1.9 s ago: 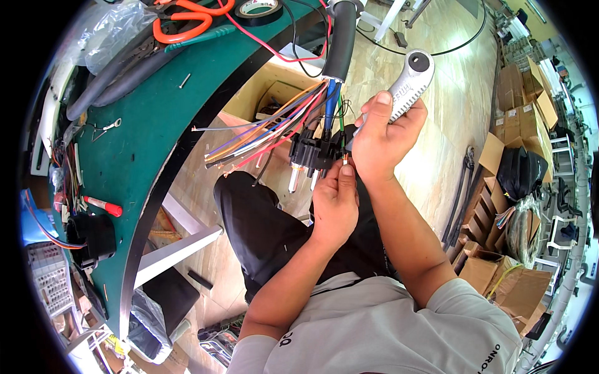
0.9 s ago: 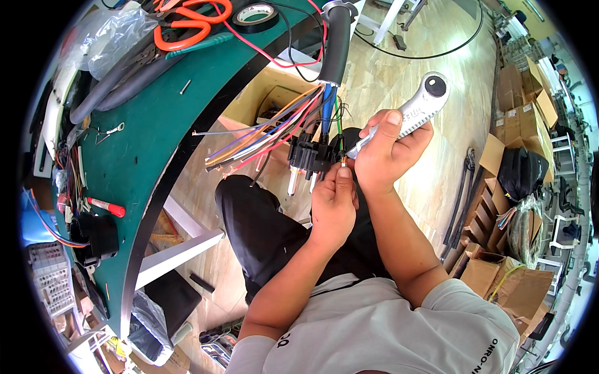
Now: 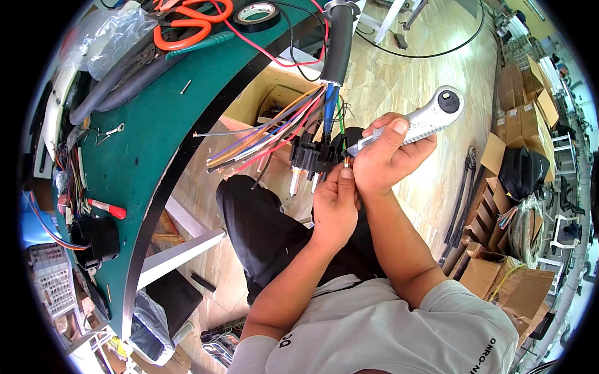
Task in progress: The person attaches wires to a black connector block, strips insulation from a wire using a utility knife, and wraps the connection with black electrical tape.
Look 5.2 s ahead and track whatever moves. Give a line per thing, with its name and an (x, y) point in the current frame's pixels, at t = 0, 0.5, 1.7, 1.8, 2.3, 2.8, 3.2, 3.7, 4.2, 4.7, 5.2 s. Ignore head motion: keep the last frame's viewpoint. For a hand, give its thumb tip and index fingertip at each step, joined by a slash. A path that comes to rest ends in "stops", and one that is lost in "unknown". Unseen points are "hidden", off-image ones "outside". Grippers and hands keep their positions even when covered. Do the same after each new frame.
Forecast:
silver utility knife: (419, 123) (427, 122) (404, 40) (252, 43) (132, 111) stops
scrap of black insulation sleeve: (344, 149) (344, 149) hidden hidden hidden (339, 149) (342, 145) (355, 137) (381, 173) (261, 256) hidden
thick cable with colored wires and black connector block: (328, 119) (329, 119) (330, 120) (312, 143) (312, 142) (331, 117) (335, 116) (330, 115) (336, 110) stops
left hand: (347, 166)/(363, 170) (348, 167)/(362, 172) (354, 168)/(367, 165) (357, 169)/(370, 167) (343, 165)/(360, 171) (333, 169)/(352, 179) (332, 170)/(350, 179) (329, 170)/(349, 176) (358, 200)/(353, 192) (256, 266)/(251, 249) (135, 366)/(135, 361)
right hand: (401, 118)/(411, 118) (417, 112)/(423, 113) (376, 54)/(389, 36) (240, 93)/(244, 38) (211, 37)/(211, 38) (347, 158)/(328, 152) (344, 148)/(339, 138) (358, 138)/(352, 137) (389, 173)/(380, 174) (277, 238)/(275, 241) (240, 294)/(244, 295)

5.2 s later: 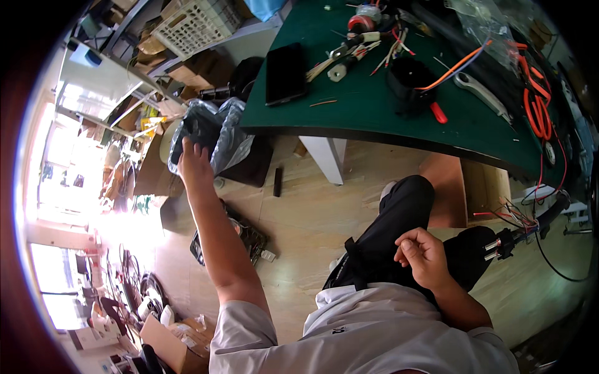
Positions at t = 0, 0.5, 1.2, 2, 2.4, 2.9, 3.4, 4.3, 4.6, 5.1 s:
roll of black electrical tape: (549, 153) (549, 153) (554, 160) (498, 250) (486, 242) (510, 273) (494, 257) (513, 284) (512, 291) (499, 282)
thick cable with colored wires and black connector block: (533, 224) (533, 224) (533, 224) (533, 224) (511, 224) (539, 240) (535, 231) (549, 249) (550, 252) (547, 254)
left hand: (187, 141)/(189, 139) (260, 142)/(268, 133) (394, 177)/(401, 185) (485, 274)/(499, 266) (484, 294)/(496, 288) (491, 269)/(502, 252) (496, 254)/(500, 240) (509, 279)/(505, 275) (508, 268)/(508, 263) (496, 282)/(500, 275)
right hand: (403, 242)/(398, 244) (456, 242)/(451, 242) (553, 166)/(555, 164) (495, 256)/(498, 247) (482, 237)/(487, 238) (507, 271)/(507, 268) (490, 257)/(488, 252) (514, 292)/(507, 282) (512, 298)/(507, 286) (482, 297)/(498, 285)

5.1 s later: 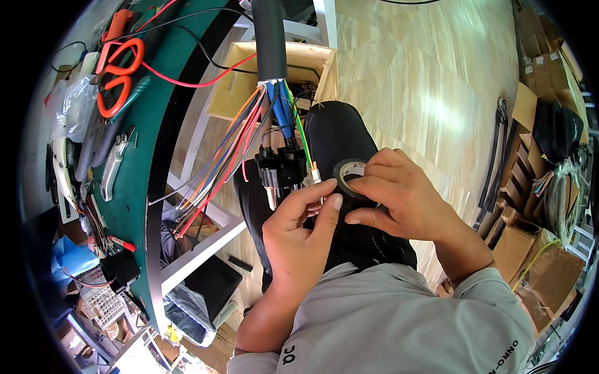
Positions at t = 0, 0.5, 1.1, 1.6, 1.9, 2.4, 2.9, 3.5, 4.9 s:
roll of black electrical tape: (353, 178) (358, 177) (365, 174) (363, 178) (361, 182) (370, 179) (366, 186) (356, 197) (356, 161)
left hand: (337, 201)/(333, 185) (339, 202)/(334, 195) (342, 202)/(337, 193) (341, 204)/(339, 196) (342, 206)/(338, 200) (341, 203)/(337, 192) (348, 208)/(342, 203) (341, 220)/(332, 216) (323, 170)/(323, 187)
right hand: (354, 225)/(353, 188) (355, 220)/(357, 186) (360, 214)/(362, 185) (360, 217)/(363, 189) (363, 220)/(360, 196) (369, 215)/(367, 191) (366, 225)/(364, 196) (361, 210)/(363, 205) (335, 165)/(355, 165)

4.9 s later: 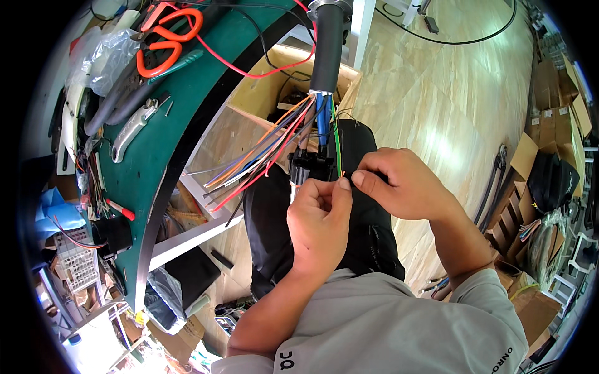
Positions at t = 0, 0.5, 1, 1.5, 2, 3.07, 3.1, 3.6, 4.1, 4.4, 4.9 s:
roll of black electrical tape: (373, 178) (331, 183) (307, 178) (305, 181) (300, 186) (305, 187) (304, 187) (289, 153) (282, 150) (301, 149) (318, 175)
thick cable with colored wires and black connector block: (322, 123) (322, 116) (333, 115) (320, 115) (313, 119) (318, 117) (318, 117) (321, 114) (322, 100) (319, 104) (318, 120)
left hand: (342, 180)/(338, 195) (311, 162)/(300, 185) (313, 157)/(286, 168) (299, 181)/(273, 192) (284, 178)/(270, 192) (295, 171)/(273, 190) (295, 171)/(273, 191) (308, 183)/(285, 175) (299, 184)/(289, 184) (291, 185)/(281, 182) (307, 193)/(293, 198)
right hand: (355, 178)/(371, 181) (348, 169)/(335, 197) (324, 180)/(303, 199) (315, 186)/(292, 194) (313, 189)/(307, 209) (310, 188)/(306, 206) (309, 190)/(305, 206) (334, 170)/(333, 164) (293, 162)/(304, 152) (317, 168)/(319, 158) (334, 172)/(339, 201)

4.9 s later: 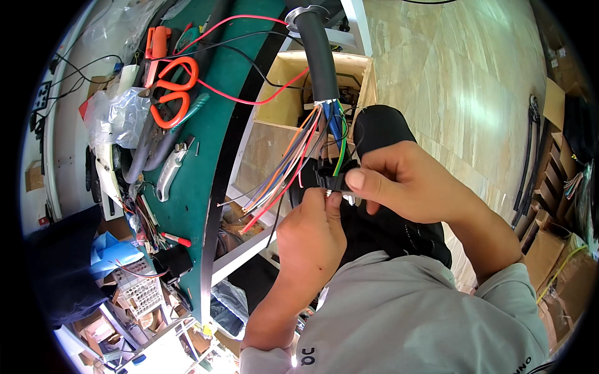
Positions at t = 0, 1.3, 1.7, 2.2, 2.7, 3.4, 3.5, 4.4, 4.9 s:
roll of black electrical tape: (339, 181) (313, 162) (322, 150) (357, 180) (352, 184) (308, 147) (314, 149) (346, 172) (343, 187)
thick cable with colored wires and black connector block: (331, 126) (325, 115) (326, 111) (331, 126) (321, 127) (319, 107) (322, 110) (322, 124) (319, 127)
left hand: (336, 197)/(326, 203) (344, 199)/(334, 193) (331, 196)/(322, 205) (337, 192)/(328, 192) (316, 183)/(332, 204) (339, 181)/(327, 183) (346, 186)/(332, 185) (324, 191)/(313, 200) (304, 179)/(325, 203)
right hand: (350, 178)/(365, 200) (320, 175)/(332, 153) (339, 164)/(340, 149) (348, 176)/(370, 197) (349, 180)/(361, 200) (322, 148)/(331, 130) (311, 166)/(325, 147) (335, 164)/(351, 184) (334, 170)/(343, 197)

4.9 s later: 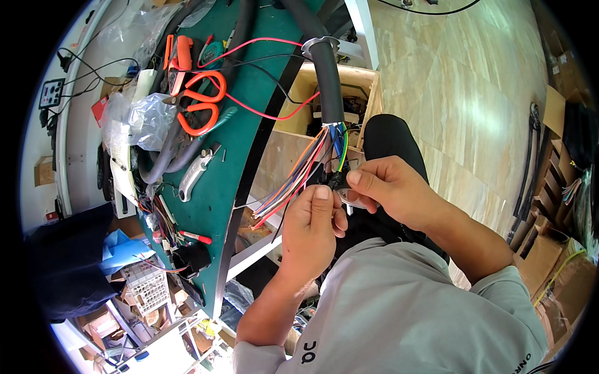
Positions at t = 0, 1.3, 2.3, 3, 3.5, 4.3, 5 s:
roll of black electrical tape: (354, 192) (343, 188) (358, 183) (344, 197) (323, 190) (314, 178) (356, 199)
left hand: (322, 184)/(339, 205) (334, 188)/(341, 194) (340, 198)/(335, 197) (336, 195)/(331, 200) (324, 192)/(322, 202) (334, 201)/(328, 205) (341, 200)/(334, 207)
right hand: (347, 178)/(354, 201) (352, 179)/(342, 188) (364, 177)/(367, 197) (346, 189)/(352, 213) (336, 184)/(339, 195) (323, 204)/(330, 183) (352, 186)/(362, 212)

